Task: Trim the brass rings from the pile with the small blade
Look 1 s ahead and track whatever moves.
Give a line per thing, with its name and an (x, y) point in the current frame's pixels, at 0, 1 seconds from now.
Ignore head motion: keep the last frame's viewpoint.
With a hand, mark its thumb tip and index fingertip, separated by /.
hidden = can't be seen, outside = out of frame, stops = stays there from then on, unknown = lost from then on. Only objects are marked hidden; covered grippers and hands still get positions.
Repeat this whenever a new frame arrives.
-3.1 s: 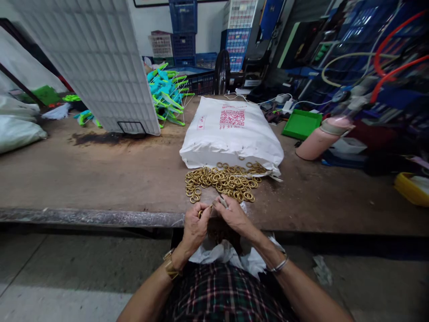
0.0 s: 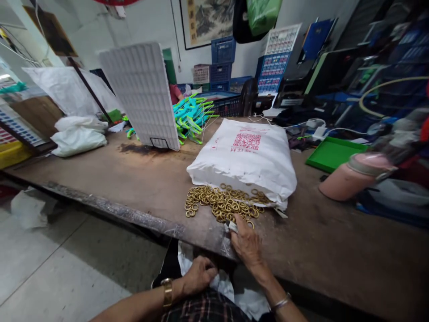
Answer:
small blade with white handle: (233, 226) (253, 226)
left hand: (219, 272)/(220, 281) (207, 195)/(205, 187)
right hand: (236, 227)/(233, 214) (252, 229)/(255, 219)

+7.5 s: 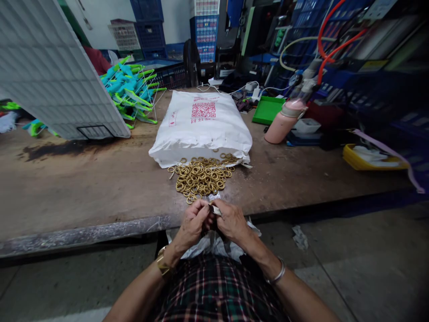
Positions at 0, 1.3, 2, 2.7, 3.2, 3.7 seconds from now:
small blade with white handle: (216, 209) (222, 187) (228, 185) (218, 195) (212, 202) (209, 208)
brass ring: (210, 207) (202, 210) (203, 204) hidden hidden hidden
left hand: (210, 206)/(210, 210) (201, 207)/(202, 208) (205, 203)/(204, 206) (204, 209)/(208, 210) (202, 207)/(203, 212) (200, 206)/(201, 212)
right hand: (220, 214)/(211, 210) (222, 188)/(222, 184) (226, 186)/(224, 185) (206, 200)/(207, 202) (202, 202)/(208, 209) (208, 209)/(206, 213)

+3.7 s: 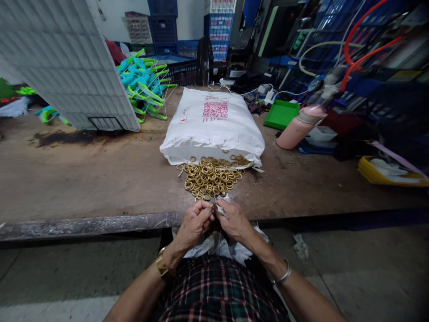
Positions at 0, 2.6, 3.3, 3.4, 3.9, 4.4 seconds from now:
small blade with white handle: (219, 209) (218, 190) (219, 192) (218, 193) (209, 201) (207, 204)
handful of brass rings: (212, 208) hidden (206, 197) (205, 196) (204, 199) (202, 201)
left hand: (213, 207)/(212, 213) (217, 192)/(218, 187) (207, 195)/(206, 203) (206, 195)/(205, 205) (202, 198)/(203, 205) (202, 199)/(202, 207)
right hand: (218, 210)/(215, 214) (208, 191)/(210, 198) (209, 192)/(212, 198) (209, 193)/(211, 198) (212, 204)/(206, 203) (212, 206)/(205, 203)

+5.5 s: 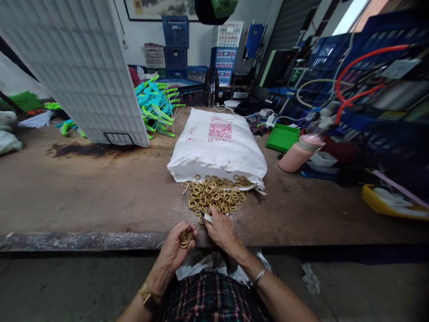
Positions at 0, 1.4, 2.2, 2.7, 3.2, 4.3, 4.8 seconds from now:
small blade with white handle: (208, 218) (218, 221) (213, 223) (204, 221) (214, 217) (215, 220) (207, 230)
handful of brass rings: (186, 238) (208, 227) (206, 231) (181, 245) (187, 242) (199, 240) (199, 235)
brass ring: hidden hidden hidden (202, 213) (206, 221) (204, 226) (201, 227)
left hand: (189, 222)/(188, 227) (212, 226)/(208, 231) (209, 233)/(206, 240) (185, 230)/(187, 234) (193, 228)/(191, 231) (203, 228)/(203, 234) (202, 228)/(202, 234)
right hand: (209, 219)/(209, 214) (210, 219)/(213, 227) (219, 229)/(214, 224) (202, 224)/(204, 217) (208, 218)/(209, 220) (206, 218)/(208, 227) (211, 235)/(205, 231)

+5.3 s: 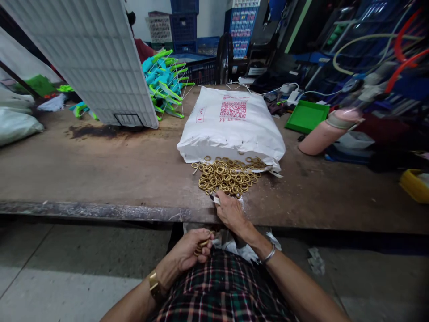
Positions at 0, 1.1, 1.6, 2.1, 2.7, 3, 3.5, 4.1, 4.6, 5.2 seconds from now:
small blade with white handle: (216, 199) (232, 195) (236, 208) (233, 211) (231, 217) (225, 220) (221, 220) (211, 193) (218, 198) (222, 203)
brass ring: hidden (220, 196) (222, 211) (220, 217) (220, 221) (219, 219) (216, 219) (202, 221) hidden hidden
brass ring: hidden hidden hidden hidden hidden hidden hidden hidden (210, 194) (211, 209)
left hand: (214, 235)/(214, 239) (220, 229)/(219, 230) (217, 215)/(213, 210) (222, 217)/(220, 220) (221, 221)/(223, 227) (219, 220)/(220, 225) (217, 222)/(218, 231) (202, 216)/(203, 217) (203, 202)/(204, 204) (211, 208)/(211, 214)
right hand: (222, 203)/(216, 197) (222, 194)/(222, 199) (226, 208)/(225, 213) (223, 210)/(224, 219) (222, 212)/(226, 223) (226, 223)/(220, 224) (225, 226)/(218, 221) (214, 196)/(213, 190) (216, 199)/(213, 195) (213, 203)/(215, 209)

